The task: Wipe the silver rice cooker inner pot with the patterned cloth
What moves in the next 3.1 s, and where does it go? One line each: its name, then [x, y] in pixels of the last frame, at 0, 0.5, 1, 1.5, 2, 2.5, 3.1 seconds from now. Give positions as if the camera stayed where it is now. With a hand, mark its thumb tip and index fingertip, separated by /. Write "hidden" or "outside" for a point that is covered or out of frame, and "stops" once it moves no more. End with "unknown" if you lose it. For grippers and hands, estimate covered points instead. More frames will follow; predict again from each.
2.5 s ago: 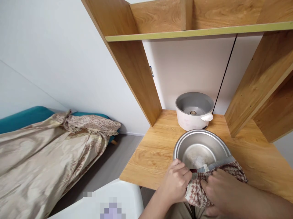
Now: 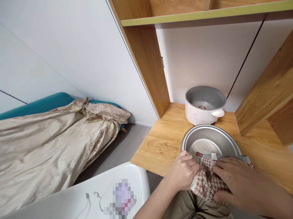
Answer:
left hand: [198, 169]/[193, 175] [199, 170]/[193, 176] [198, 166]/[193, 175] [199, 167]/[191, 173] [198, 165]/[191, 172] [198, 169]/[190, 172] [203, 188]/[195, 176]

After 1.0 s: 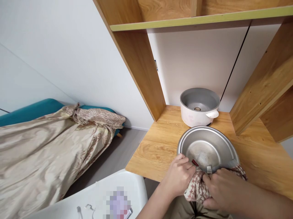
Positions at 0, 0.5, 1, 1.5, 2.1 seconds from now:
left hand: [195, 169]/[190, 179] [196, 170]/[188, 177] [195, 168]/[188, 176] [195, 172]/[187, 176] [201, 191]/[193, 179]
right hand: [202, 204]/[210, 193] [209, 202]/[212, 188] [201, 204]/[209, 190] unknown

